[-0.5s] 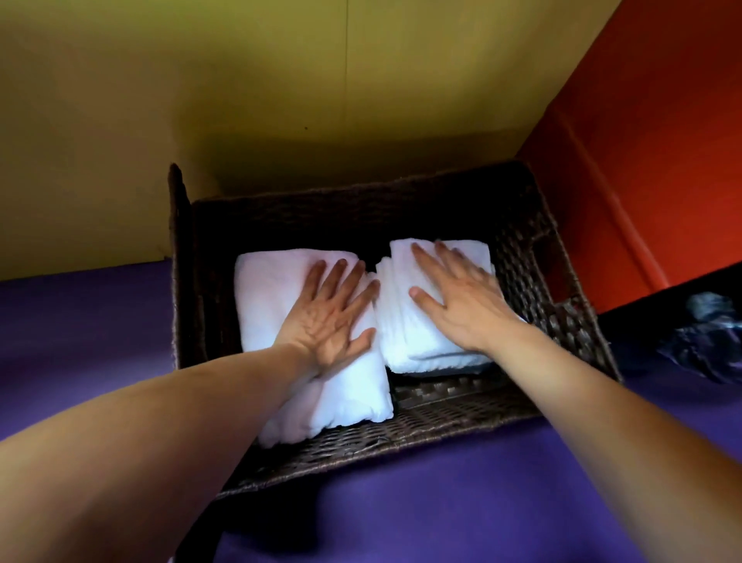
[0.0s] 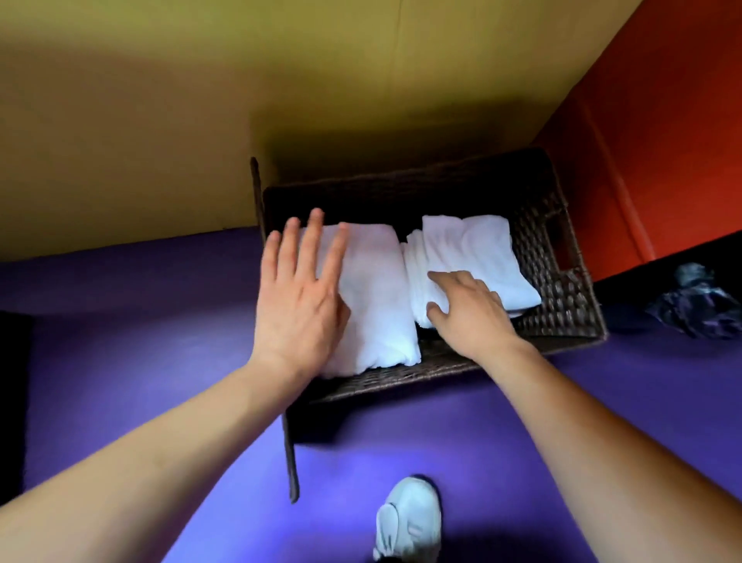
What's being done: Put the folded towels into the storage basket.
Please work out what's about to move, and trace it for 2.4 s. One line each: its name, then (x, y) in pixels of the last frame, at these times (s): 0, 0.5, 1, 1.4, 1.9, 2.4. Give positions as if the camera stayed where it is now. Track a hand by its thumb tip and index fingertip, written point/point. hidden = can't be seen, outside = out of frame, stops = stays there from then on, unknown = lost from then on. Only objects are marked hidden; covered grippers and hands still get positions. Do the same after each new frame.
brown woven basket lid: (271, 319) (258, 326) (377, 279) (407, 294) (407, 284) (440, 267)
left hand: (331, 304)/(332, 229) (252, 371)/(247, 316) (390, 429)/(408, 339) (385, 429)/(304, 347) (280, 365)/(264, 334) (302, 327)/(285, 283)
right hand: (430, 303)/(431, 270) (390, 325)/(387, 307) (505, 222)/(519, 216) (533, 336)/(581, 302) (545, 320)/(570, 288) (573, 316)/(600, 291)

